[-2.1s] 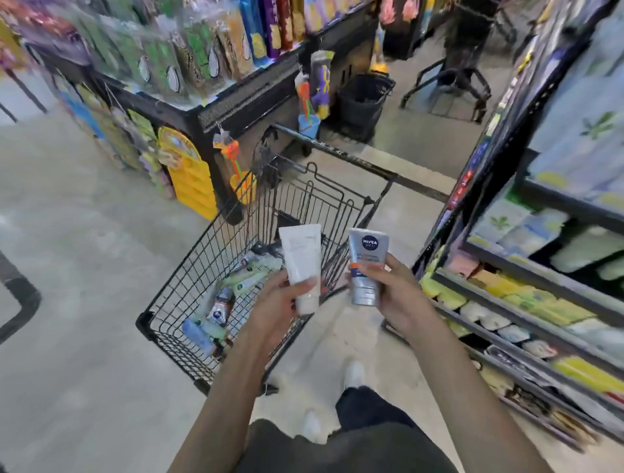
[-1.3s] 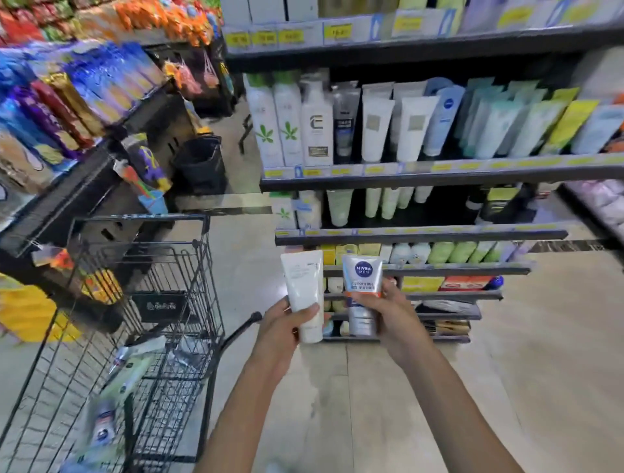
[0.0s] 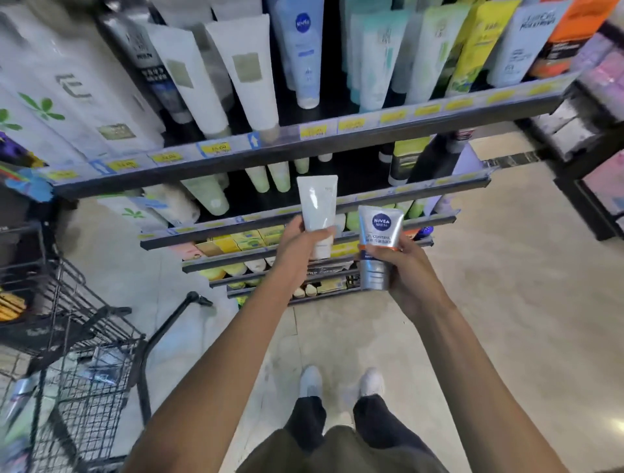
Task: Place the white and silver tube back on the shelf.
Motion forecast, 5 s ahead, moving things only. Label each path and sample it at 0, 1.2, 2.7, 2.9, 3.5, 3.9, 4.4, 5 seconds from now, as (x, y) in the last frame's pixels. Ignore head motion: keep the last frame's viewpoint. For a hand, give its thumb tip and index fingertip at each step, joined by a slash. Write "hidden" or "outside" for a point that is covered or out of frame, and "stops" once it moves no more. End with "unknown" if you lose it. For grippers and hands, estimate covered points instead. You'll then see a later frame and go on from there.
white tube: (318, 213) (330, 162) stops
silver Nivea Men tube with orange band: (377, 246) (391, 244) (454, 139) (442, 144) (435, 133) (436, 134) (451, 147) hidden
left hand: (336, 233)/(322, 219) (339, 171)/(319, 157) (358, 205)/(350, 196) (358, 205)/(350, 196) (358, 206)/(351, 197) (357, 208)/(352, 199) (347, 261)/(330, 242) (243, 471)/(213, 472)
right hand: (365, 252)/(367, 235) (380, 253)/(378, 237) (437, 147)/(459, 133) (427, 154)/(448, 141) (425, 142)/(443, 125) (423, 150)/(436, 134) (425, 245)/(419, 229) (288, 392)/(270, 373)

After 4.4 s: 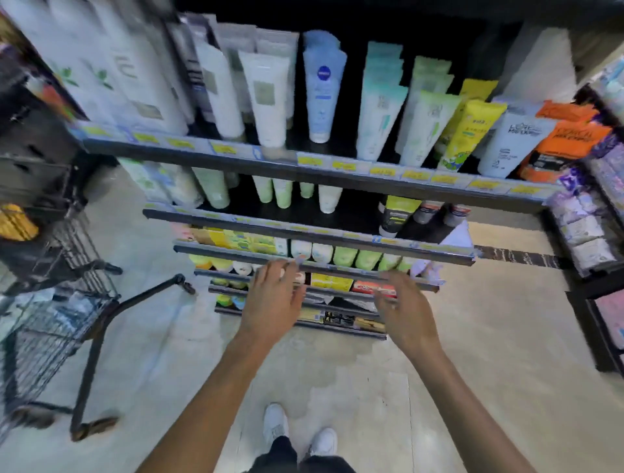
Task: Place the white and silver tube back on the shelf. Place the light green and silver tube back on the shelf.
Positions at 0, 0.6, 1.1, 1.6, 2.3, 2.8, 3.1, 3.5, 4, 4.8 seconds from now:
left hand: (302, 283)/(294, 262) (125, 441)/(99, 431) outside outside outside outside outside outside outside outside
right hand: (377, 293)/(378, 278) (197, 382)/(191, 360) (52, 383)/(48, 366) (16, 313)/(11, 305) outside outside outside outside outside outside

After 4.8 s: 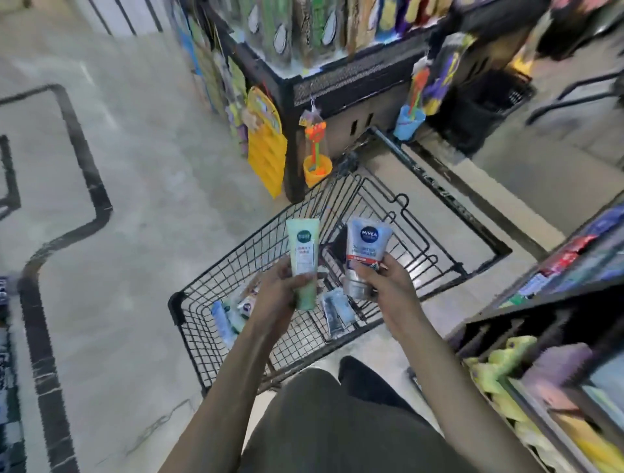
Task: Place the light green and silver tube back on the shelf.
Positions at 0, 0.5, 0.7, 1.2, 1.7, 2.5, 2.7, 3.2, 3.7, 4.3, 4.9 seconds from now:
light green tube: (304, 261) (419, 353) (498, 432) outside outside outside outside outside outside outside outside
silver Nivea Men tube with red band: (365, 257) (513, 415) outside outside outside hidden hidden hidden hidden hidden hidden
left hand: (309, 283)/(308, 261) (422, 381)/(428, 345) (495, 465)/(506, 422) outside outside outside outside outside outside outside outside
right hand: (351, 268)/(355, 255) (481, 400)/(492, 385) outside outside outside outside outside outside outside outside outside

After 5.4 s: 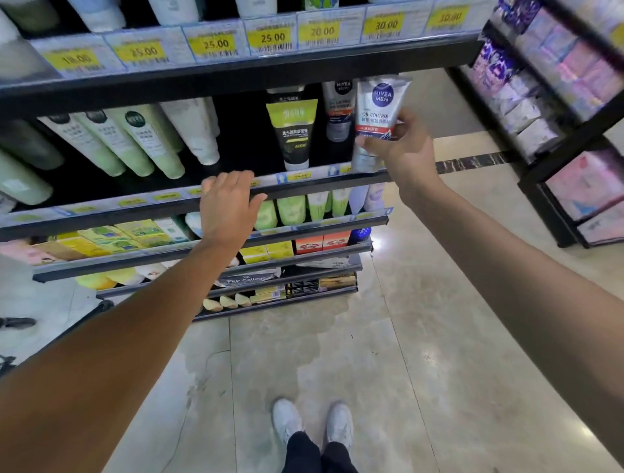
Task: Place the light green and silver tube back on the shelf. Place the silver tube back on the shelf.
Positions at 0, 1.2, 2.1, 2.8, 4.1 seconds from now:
silver Nivea Men tube with red band: (376, 123) (395, 121) (407, 80) hidden hidden
left hand: (261, 193)/(247, 181) (262, 194)/(248, 182) (90, 354)/(52, 322) outside outside
right hand: (357, 137)/(382, 116) (379, 139)/(402, 111) (188, 363)/(188, 303) outside outside

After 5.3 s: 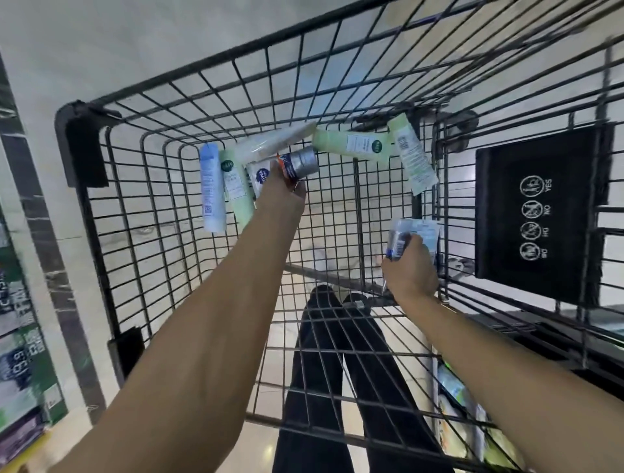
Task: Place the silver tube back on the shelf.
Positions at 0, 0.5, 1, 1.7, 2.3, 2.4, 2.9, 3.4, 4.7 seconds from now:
silver Nivea Men tube with orange band: (283, 170) (297, 203) (301, 219) hidden hidden hidden hidden hidden outside
slim silver MEN tube with blue label: (396, 246) (392, 246) (415, 248) hidden hidden hidden hidden outside outside
left hand: (280, 157)/(290, 166) (300, 201)/(294, 204) (302, 216)/(298, 204) unknown
right hand: (379, 260)/(405, 245) (388, 266)/(401, 233) (422, 265)/(429, 232) unknown

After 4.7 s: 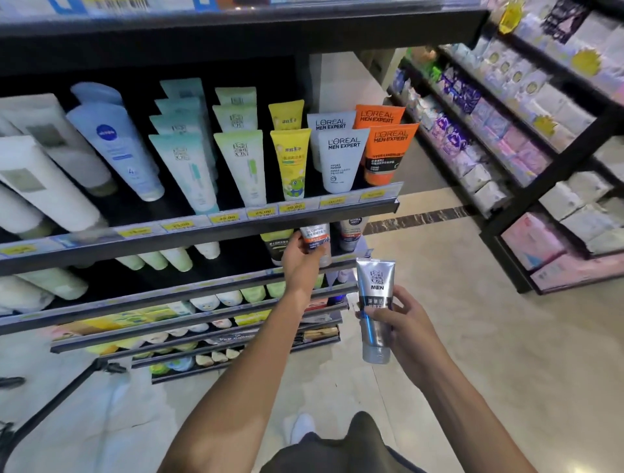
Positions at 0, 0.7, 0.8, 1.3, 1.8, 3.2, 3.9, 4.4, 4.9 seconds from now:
slim silver MEN tube with blue label: (375, 309) (385, 314) (387, 317) (390, 326) (366, 329) outside outside outside outside
left hand: (328, 247)/(317, 235) (327, 246)/(312, 237) (325, 247)/(312, 238) (321, 253)/(310, 244) (313, 274)/(302, 259) outside outside stops
right hand: (366, 316)/(370, 290) (376, 321)/(380, 292) (377, 325)/(381, 294) (379, 334)/(385, 302) (353, 334)/(360, 305) outside outside outside outside

